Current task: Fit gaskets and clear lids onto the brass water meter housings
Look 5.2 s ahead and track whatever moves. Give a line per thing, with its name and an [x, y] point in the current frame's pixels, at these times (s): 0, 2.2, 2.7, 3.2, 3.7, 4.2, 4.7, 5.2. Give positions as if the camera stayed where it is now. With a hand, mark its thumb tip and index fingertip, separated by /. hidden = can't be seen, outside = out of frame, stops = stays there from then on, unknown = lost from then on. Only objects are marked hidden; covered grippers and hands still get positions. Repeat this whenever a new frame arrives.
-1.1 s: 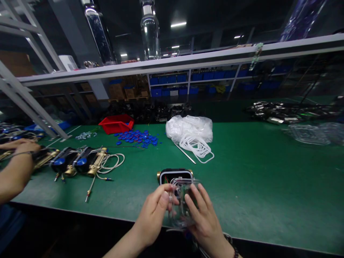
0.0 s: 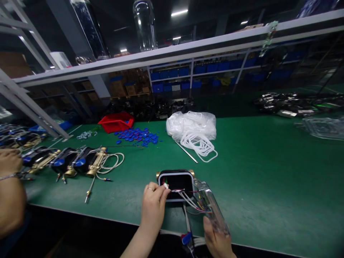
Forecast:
black and brass water meter housing: [176, 186] [173, 195] [173, 184] [173, 185] [173, 185] [173, 185] [173, 185] [169, 184]
clear lid with circuit board: [212, 208] [182, 214] [171, 167] [170, 165] [170, 166] [170, 165] [172, 168] [172, 169]
left hand: [166, 187]/[168, 186] [164, 205]/[165, 190] [159, 176]/[158, 170] [166, 171]/[166, 171] [163, 175]/[167, 177] [170, 185]/[171, 182] [177, 174]/[179, 177] [156, 180]/[159, 178]
right hand: [205, 215]/[207, 196] [195, 222]/[181, 209] [180, 172]/[174, 169] [178, 170]/[175, 168] [178, 171]/[174, 168] [178, 170]/[175, 168] [180, 174]/[168, 168] [182, 171]/[169, 169]

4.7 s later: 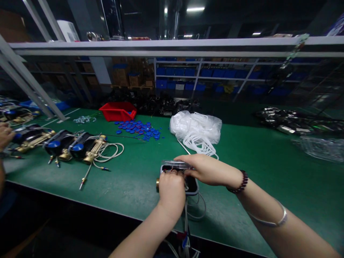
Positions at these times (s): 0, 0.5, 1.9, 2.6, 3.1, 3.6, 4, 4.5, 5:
black and brass water meter housing: [185, 184] [179, 181] [178, 183] [198, 202] [176, 199] [176, 200] [162, 206] [161, 211] [162, 204]
clear lid with circuit board: [178, 166] [177, 166] [177, 178] [208, 222] [176, 219] [178, 218] [169, 223] [170, 226] [168, 222]
left hand: [180, 172]/[182, 175] [161, 176]/[164, 174] [171, 190]/[169, 183] [203, 218]/[195, 201] [180, 209]/[171, 197] [178, 216]/[173, 200] [170, 226]/[165, 215] [169, 222]/[165, 212] [170, 226]/[166, 219]
right hand: [186, 173]/[174, 165] [188, 170]/[174, 166] [175, 195]/[173, 177] [207, 179]/[199, 191] [182, 176]/[176, 189] [182, 175]/[179, 190] [159, 196]/[164, 205] [158, 195]/[164, 203] [159, 194]/[163, 203]

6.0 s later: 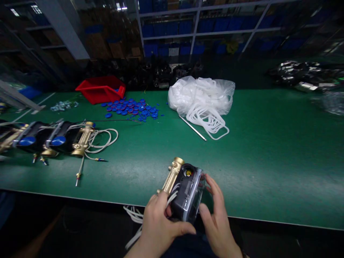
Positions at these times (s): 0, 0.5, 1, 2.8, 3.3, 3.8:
black and brass water meter housing: [182, 191] [176, 185] [174, 188] hidden [173, 186] [174, 186]
clear lid with circuit board: [195, 196] [182, 174] [177, 174] hidden [177, 175] [177, 174]
left hand: [192, 215]/[172, 209] outside/[192, 203] [160, 198]/[166, 199] unknown
right hand: [201, 201]/[205, 177] [190, 207]/[177, 166] [189, 208]/[171, 169] unknown

